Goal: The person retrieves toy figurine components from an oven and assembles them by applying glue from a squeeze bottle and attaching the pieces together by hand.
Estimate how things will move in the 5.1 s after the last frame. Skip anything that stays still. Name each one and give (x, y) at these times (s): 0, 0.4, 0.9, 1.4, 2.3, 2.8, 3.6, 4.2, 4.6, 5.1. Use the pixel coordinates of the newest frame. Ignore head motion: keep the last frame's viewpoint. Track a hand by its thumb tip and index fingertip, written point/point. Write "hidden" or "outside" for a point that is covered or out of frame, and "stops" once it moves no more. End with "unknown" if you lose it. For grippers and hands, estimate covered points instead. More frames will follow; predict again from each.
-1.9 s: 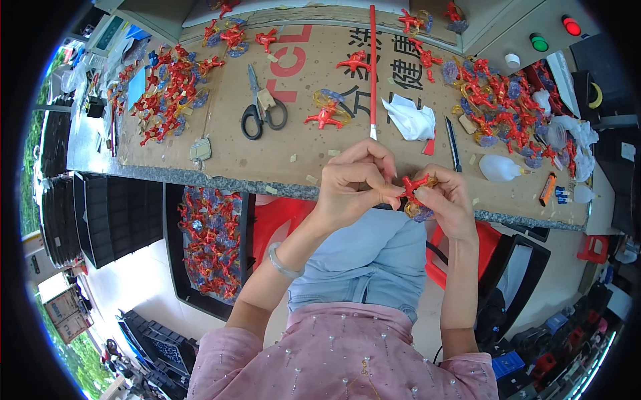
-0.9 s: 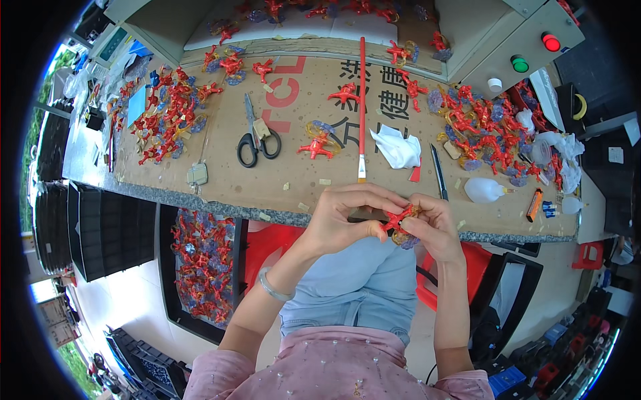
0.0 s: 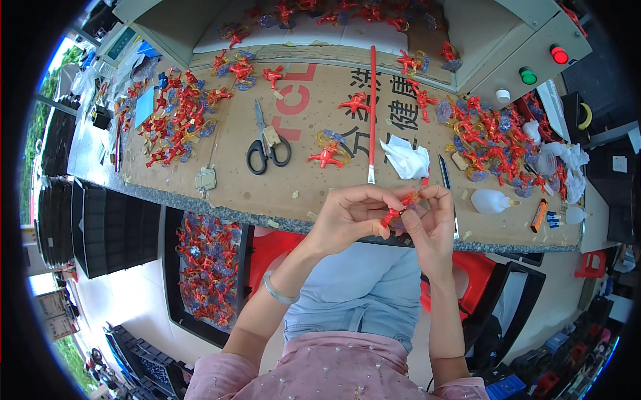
right hand: (403, 215)/(421, 192) (434, 225)/(465, 215) (538, 381)/(510, 381) (549, 363)/(520, 341) (401, 222)/(411, 204) stops

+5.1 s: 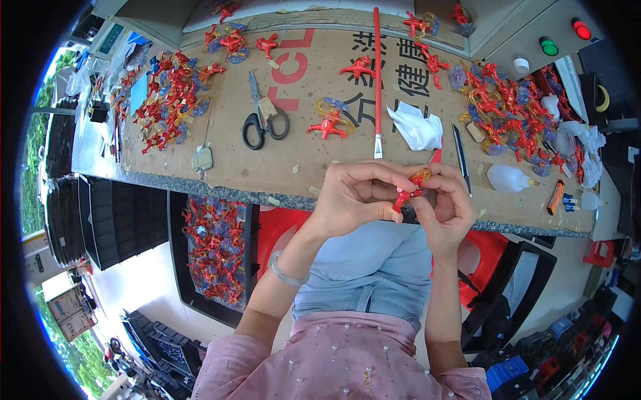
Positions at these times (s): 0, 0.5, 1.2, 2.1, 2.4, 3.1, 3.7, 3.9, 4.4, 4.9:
red toy figurine with translucent yellow and purple base: (410, 191) (410, 192) (410, 192) (399, 179) (402, 192) stops
left hand: (401, 219)/(409, 183) (402, 220)/(410, 184) (402, 219)/(410, 184) (401, 188)/(406, 171) (405, 199)/(402, 169) (401, 205)/(402, 178) (399, 201)/(407, 178) (404, 199)/(418, 173) (404, 197)/(416, 179) (403, 196)/(417, 181)
right hand: (413, 200)/(423, 182) (412, 199)/(423, 182) (411, 200)/(423, 182) (428, 197)/(440, 185) (437, 190)/(434, 166) (425, 193)/(421, 187) (421, 199)/(420, 190) (419, 196)/(419, 190) (420, 190)/(419, 186) (422, 189)/(419, 184)

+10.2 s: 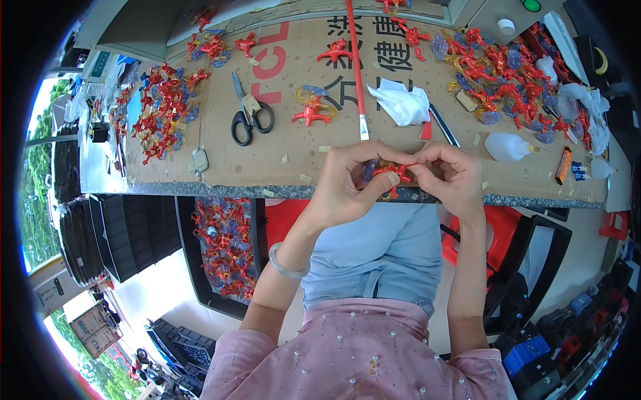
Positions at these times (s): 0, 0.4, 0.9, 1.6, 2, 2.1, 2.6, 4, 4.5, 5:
red toy figurine with translucent yellow and purple base: (393, 173) (393, 173) (393, 173) (393, 173) (393, 173) (392, 173) (394, 173) (383, 148) (382, 163) (376, 173)
left hand: (395, 177)/(407, 159) (394, 178)/(405, 161) (398, 178)/(407, 159) (399, 178)/(407, 160) (399, 177)/(407, 159) (398, 176)/(408, 158) (397, 177)/(408, 159) (379, 165)/(380, 115) (383, 167)/(375, 128) (379, 173)/(369, 139)
right hand: (412, 168)/(414, 166) (412, 168)/(415, 166) (412, 169)/(415, 167) (412, 168)/(414, 165) (412, 168)/(413, 164) (412, 168)/(413, 164) (412, 168)/(414, 165) (393, 160)/(397, 132) (402, 166)/(394, 147) (391, 177)/(389, 162)

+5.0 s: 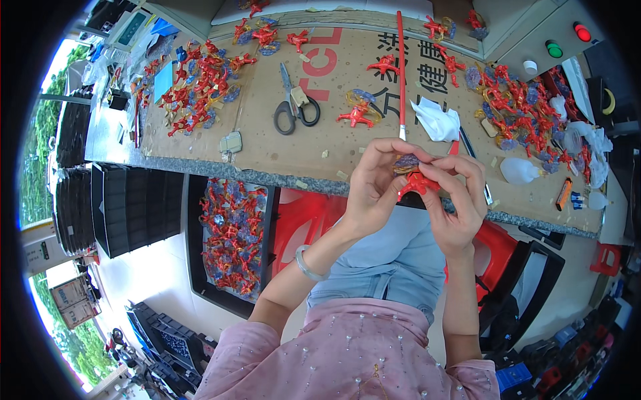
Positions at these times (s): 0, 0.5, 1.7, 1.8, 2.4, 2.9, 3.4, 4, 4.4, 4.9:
left hand: (415, 179)/(413, 147) (404, 172)/(399, 146) (404, 173)/(407, 173) (403, 174)/(407, 174) (407, 169)/(408, 169) (402, 173)/(408, 170) stops

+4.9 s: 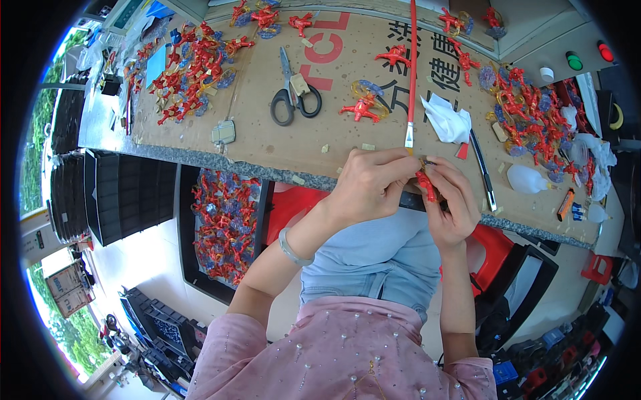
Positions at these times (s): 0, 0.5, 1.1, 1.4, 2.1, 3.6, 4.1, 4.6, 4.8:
red toy figurine with translucent yellow and purple base: (425, 181) (425, 177) (424, 189) (427, 180) (429, 179) (429, 172) stops
left hand: (403, 170)/(410, 168) (403, 166)/(411, 165) (409, 177)/(413, 175) (408, 171)/(415, 165) (412, 169)/(416, 164) (414, 164)/(417, 157) (414, 165)/(418, 159) (417, 165)/(425, 155) (415, 165)/(422, 155)

